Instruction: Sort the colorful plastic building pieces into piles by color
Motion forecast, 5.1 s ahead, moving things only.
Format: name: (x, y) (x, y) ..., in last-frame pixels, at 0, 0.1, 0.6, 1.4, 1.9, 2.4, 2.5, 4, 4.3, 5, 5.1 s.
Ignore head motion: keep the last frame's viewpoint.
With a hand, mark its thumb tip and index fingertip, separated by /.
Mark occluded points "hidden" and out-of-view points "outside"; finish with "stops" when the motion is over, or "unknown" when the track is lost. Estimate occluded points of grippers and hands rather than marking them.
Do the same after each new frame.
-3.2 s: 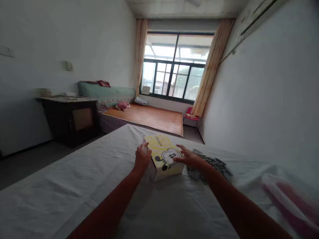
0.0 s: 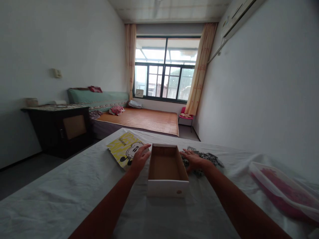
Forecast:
white cardboard box base: (167, 171) (168, 172) (170, 174) stops
handful of gray building pieces: (190, 164) (190, 164) (194, 164) (179, 155) (163, 170) stops
left hand: (149, 152)/(150, 146) (153, 156)/(154, 149) (156, 160)/(160, 155) stops
right hand: (189, 176)/(180, 154) (188, 174)/(179, 155) (187, 168)/(181, 160) (183, 166)/(178, 153) (201, 157)/(204, 147) (204, 172)/(200, 157) (204, 172)/(200, 157) (211, 172)/(203, 156) (211, 172)/(205, 157) (213, 170)/(206, 157) (214, 169)/(206, 156)

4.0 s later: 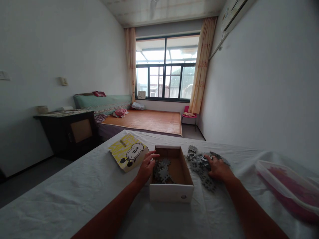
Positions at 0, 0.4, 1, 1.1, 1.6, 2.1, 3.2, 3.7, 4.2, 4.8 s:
handful of gray building pieces: (206, 165) (207, 164) (208, 163) (209, 162) (212, 164) (217, 155) (165, 174) stops
right hand: (213, 172)/(205, 156) (213, 172)/(207, 156) (215, 169)/(208, 156) (216, 169)/(208, 156) (221, 167)/(210, 155) (220, 154)/(213, 143) (199, 171)/(195, 157) (203, 168)/(197, 157) (205, 169)/(197, 158) (211, 165)/(204, 157)

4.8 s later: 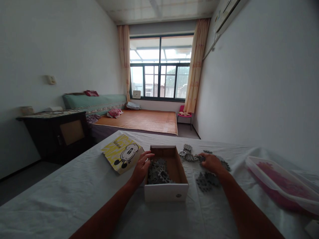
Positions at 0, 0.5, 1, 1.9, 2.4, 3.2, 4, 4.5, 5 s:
handful of gray building pieces: (201, 159) (197, 147) (164, 167) hidden hidden hidden hidden hidden hidden
handful of gray building pieces: (223, 165) (223, 165) (223, 165) (206, 161) (212, 167) (209, 165) (219, 166) (165, 167) (168, 167)
right hand: (205, 163)/(198, 156) (195, 152)/(190, 145) (187, 156)/(186, 147) (208, 169)/(202, 155) (209, 168)/(206, 159) (206, 169)/(202, 159) (217, 164)/(213, 155) (171, 166)/(168, 149) (206, 184)/(200, 166)

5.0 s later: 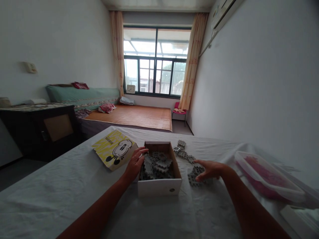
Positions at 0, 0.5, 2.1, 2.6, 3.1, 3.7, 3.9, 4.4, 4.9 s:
handful of gray building pieces: (196, 175) (191, 175) (162, 163) (162, 163) (162, 163) hidden hidden hidden hidden
handful of gray building pieces: (182, 149) (182, 149) (179, 152) (185, 163) (189, 159) (159, 164) stops
right hand: (198, 179)/(193, 161) (194, 183)/(189, 171) (173, 157)/(172, 148) (182, 172)/(182, 163) (187, 162)/(187, 158) (179, 159)/(177, 153) (187, 163)/(183, 159) (207, 204)/(194, 181) (209, 193)/(198, 181)

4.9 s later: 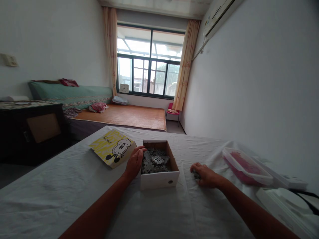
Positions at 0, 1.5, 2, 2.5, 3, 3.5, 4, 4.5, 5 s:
yellow cartoon box lid: (113, 147) (114, 146) (170, 141) (165, 160) (171, 159) (211, 161) (220, 160) stops
white cardboard box base: (159, 166) (164, 165) (167, 182) (167, 182) (174, 179) (211, 174) (219, 171) stops
left hand: (142, 151)/(147, 151) (110, 151)/(99, 145) (155, 146)/(152, 134) (155, 158)/(152, 152) (161, 157)/(161, 158) (205, 159)/(192, 154) (204, 155)/(202, 157) (173, 193)/(177, 180) (170, 192)/(176, 183)
right hand: (201, 183)/(192, 174) (168, 175)/(170, 175) (190, 140)/(184, 136) (182, 154)/(177, 154) (187, 160)/(183, 154) (243, 179)/(244, 167) (220, 214)/(210, 202) (173, 199)/(166, 187) (174, 199)/(164, 186)

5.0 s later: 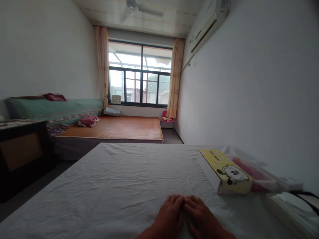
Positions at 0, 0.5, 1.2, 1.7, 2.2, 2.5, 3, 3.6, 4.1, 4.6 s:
left hand: (183, 215)/(188, 203) (182, 216)/(189, 200) (191, 221)/(199, 204) (193, 227)/(196, 208) (191, 225)/(192, 210) (192, 227)/(197, 209) (193, 228)/(198, 212) (189, 219)/(194, 207) stops
right hand: (189, 223)/(176, 208) (190, 224)/(178, 204) (191, 227)/(184, 214) (197, 216)/(191, 216) (200, 217)/(188, 212) (203, 221)/(190, 210) (207, 223)/(195, 210) (208, 212)/(199, 204) (208, 210)/(199, 205) (209, 209)/(200, 204)

